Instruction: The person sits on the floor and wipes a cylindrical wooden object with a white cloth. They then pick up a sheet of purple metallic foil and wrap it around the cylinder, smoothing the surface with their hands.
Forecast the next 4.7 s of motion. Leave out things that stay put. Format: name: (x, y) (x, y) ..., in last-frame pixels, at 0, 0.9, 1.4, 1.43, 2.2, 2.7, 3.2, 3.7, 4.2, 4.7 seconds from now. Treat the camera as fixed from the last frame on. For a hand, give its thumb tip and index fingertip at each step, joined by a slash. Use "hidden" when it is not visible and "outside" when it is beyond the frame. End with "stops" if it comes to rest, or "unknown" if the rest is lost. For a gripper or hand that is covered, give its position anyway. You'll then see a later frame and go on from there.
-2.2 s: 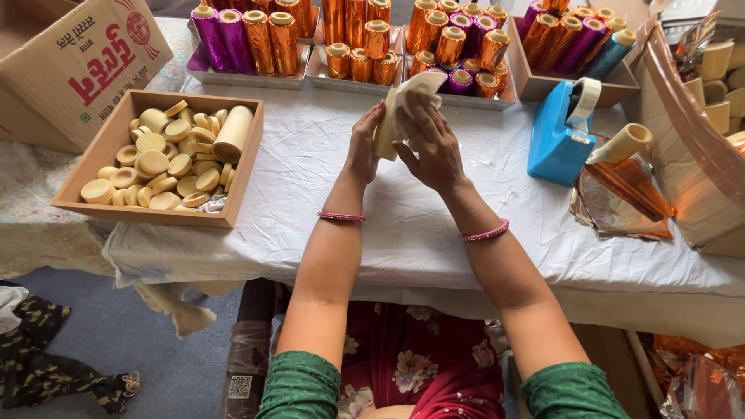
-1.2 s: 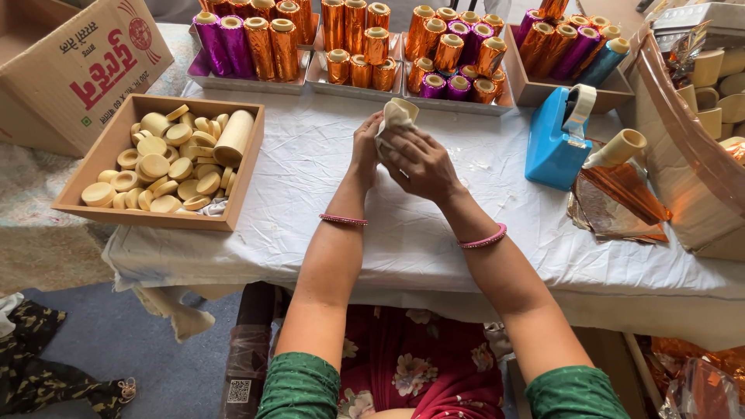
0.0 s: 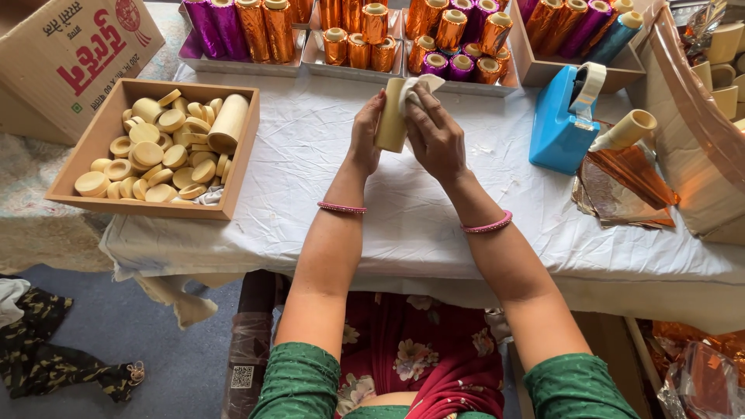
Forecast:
cream wooden cylinder: (392, 115) (393, 116) (390, 113) (389, 113) (388, 110) (381, 102) (386, 109) (378, 104) (393, 112) (401, 117)
white wiping cloth: (419, 92) (418, 91) (402, 103) (407, 97) (399, 106) (387, 115) (398, 109) (393, 110) (416, 86) (429, 85)
left hand: (375, 94)/(391, 89) (379, 94)/(393, 88) (373, 91)/(384, 85) (373, 92)/(385, 85) (368, 90)/(381, 86) (369, 87)/(379, 87) (370, 91)/(382, 84) (364, 90)/(375, 81) (389, 94)/(395, 82) (396, 94)/(403, 85)
right hand: (405, 118)/(405, 100) (401, 124)/(393, 107) (394, 133)/(385, 119) (397, 129)/(390, 113) (393, 136)/(385, 123) (387, 146)/(377, 138) (397, 130)/(391, 116) (396, 134)/(386, 115) (414, 111)/(412, 86) (422, 108)/(419, 86)

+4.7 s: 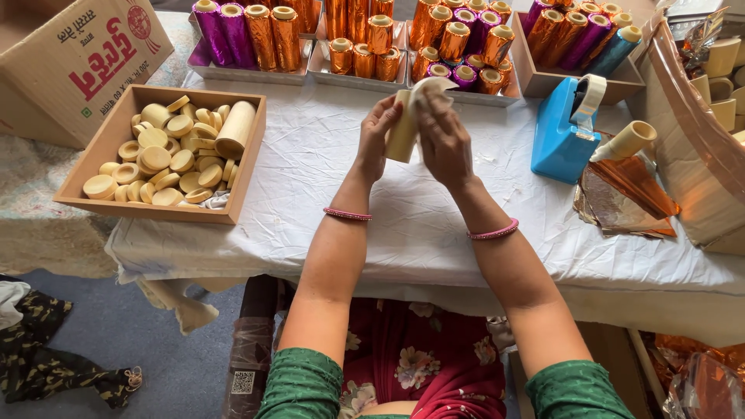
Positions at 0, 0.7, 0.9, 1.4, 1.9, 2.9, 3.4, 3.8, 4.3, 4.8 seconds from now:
cream wooden cylinder: (403, 127) (404, 115) stops
white wiping cloth: (431, 97) (425, 108) (415, 103) (417, 107) (424, 104) (417, 108) (418, 109) (418, 102) (417, 109) (424, 105)
left hand: (398, 105)/(405, 96) (421, 133)/(408, 93) (412, 127)/(405, 100) (399, 118)/(399, 91) stops
right hand: (424, 119)/(421, 98) (428, 120)/(424, 106) (407, 131)/(401, 116) (412, 127)/(409, 116) (418, 123)/(414, 111) (409, 133)/(402, 125) (415, 129)/(408, 121) (407, 131)/(403, 124) (410, 134)/(405, 125) (416, 124)/(410, 111)

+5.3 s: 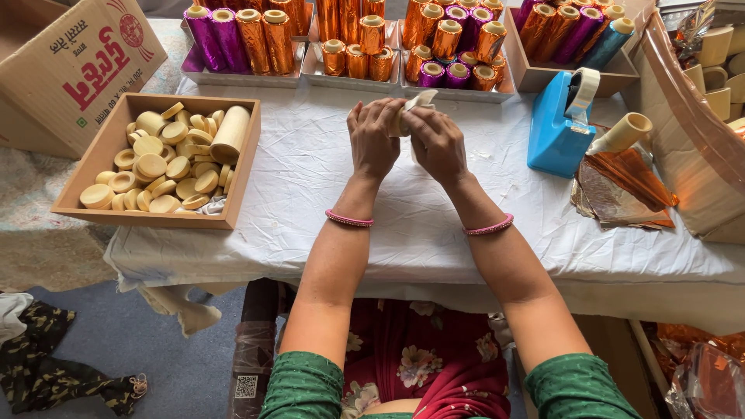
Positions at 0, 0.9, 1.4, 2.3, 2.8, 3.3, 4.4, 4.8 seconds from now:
white wiping cloth: (419, 104) (418, 108) (410, 112) (430, 120) (402, 119) (411, 114) stops
left hand: (397, 119)/(402, 101) (396, 129)/(402, 102) (396, 125)/(401, 100) (394, 136)/(402, 104) (391, 126)/(390, 103) stops
right hand: (407, 132)/(403, 120) (415, 130)/(409, 123) (401, 134)/(400, 129) (426, 125)/(429, 116) (398, 140)/(400, 128) (408, 132)/(405, 123) stops

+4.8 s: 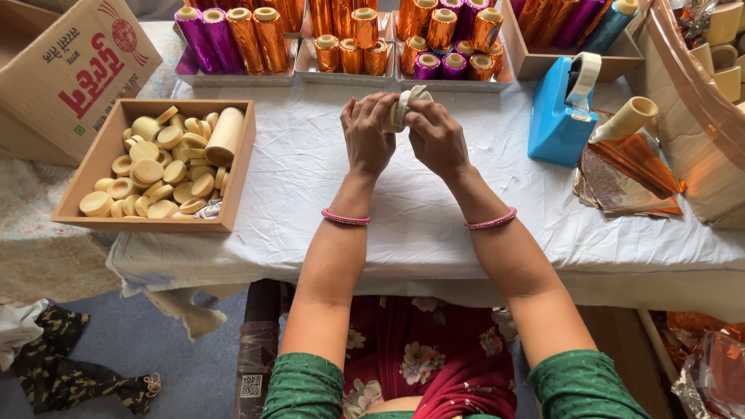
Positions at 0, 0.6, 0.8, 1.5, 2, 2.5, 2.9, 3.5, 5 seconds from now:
right hand: (410, 122)/(408, 117) (412, 119)/(408, 114) (404, 123)/(402, 119) (402, 130)/(396, 127) (409, 121)/(406, 112) (416, 125)/(409, 114) (415, 124)/(409, 114) (402, 128)/(398, 118) (405, 127)/(400, 118)

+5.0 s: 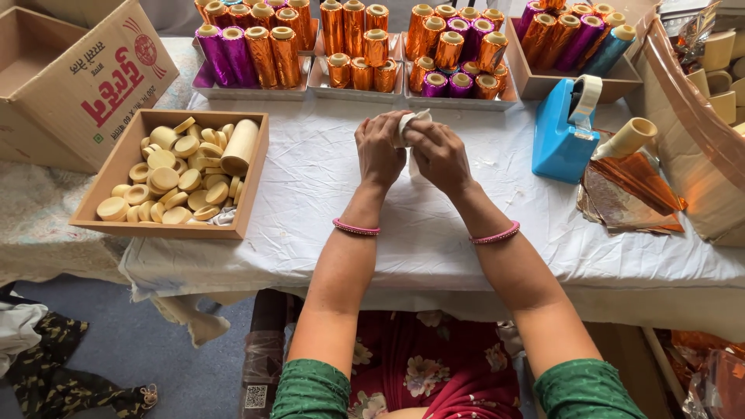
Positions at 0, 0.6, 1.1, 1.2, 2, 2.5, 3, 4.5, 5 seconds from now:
cream wooden cylinder: (399, 132) (407, 127) (407, 132) (405, 134) (393, 127) (388, 147) (362, 143) (403, 147) (404, 148)
white wiping cloth: (413, 126) (435, 117) (420, 128) (414, 132) (419, 137) (436, 110) (461, 135) stops
left hand: (404, 137)/(406, 112) (406, 138)/(408, 107) (411, 137)/(415, 109) (409, 136)/(412, 108) (406, 120)/(376, 86) (389, 129)/(388, 117) (360, 154)/(333, 130) (391, 165)/(385, 146) (391, 165)/(386, 146)
right hand: (409, 145)/(405, 137) (431, 131)/(426, 126) (422, 130)/(420, 120) (406, 141)/(410, 122) (423, 128)/(425, 114) (438, 128)/(438, 108) (554, 233)/(565, 218) outside outside

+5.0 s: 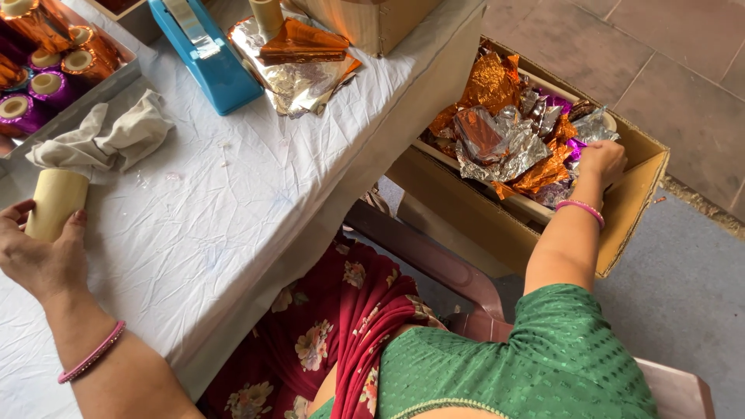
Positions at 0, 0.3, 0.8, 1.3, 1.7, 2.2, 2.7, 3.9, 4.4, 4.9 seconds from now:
purple metallic foil sheet: (575, 150) (567, 136) (550, 122) (581, 168) (572, 181) (587, 129) (584, 131) (468, 180) (484, 217) outside
left hand: (79, 228)/(40, 219) (80, 229)/(41, 220) (85, 227)/(47, 218) (87, 221)/(45, 213) (85, 224)/(44, 216) (83, 222)/(42, 213) (74, 212)/(24, 200) (444, 188)/(444, 175) (453, 231)/(453, 217) outside
right hand: (594, 150)/(593, 142) (586, 125)/(590, 123) (574, 103)/(579, 95) (623, 129)/(622, 125) (594, 174)/(612, 174) (601, 110)/(610, 114) (596, 108)/(604, 111) (489, 138)/(495, 138) (490, 152)/(500, 132) (459, 84)/(480, 66)

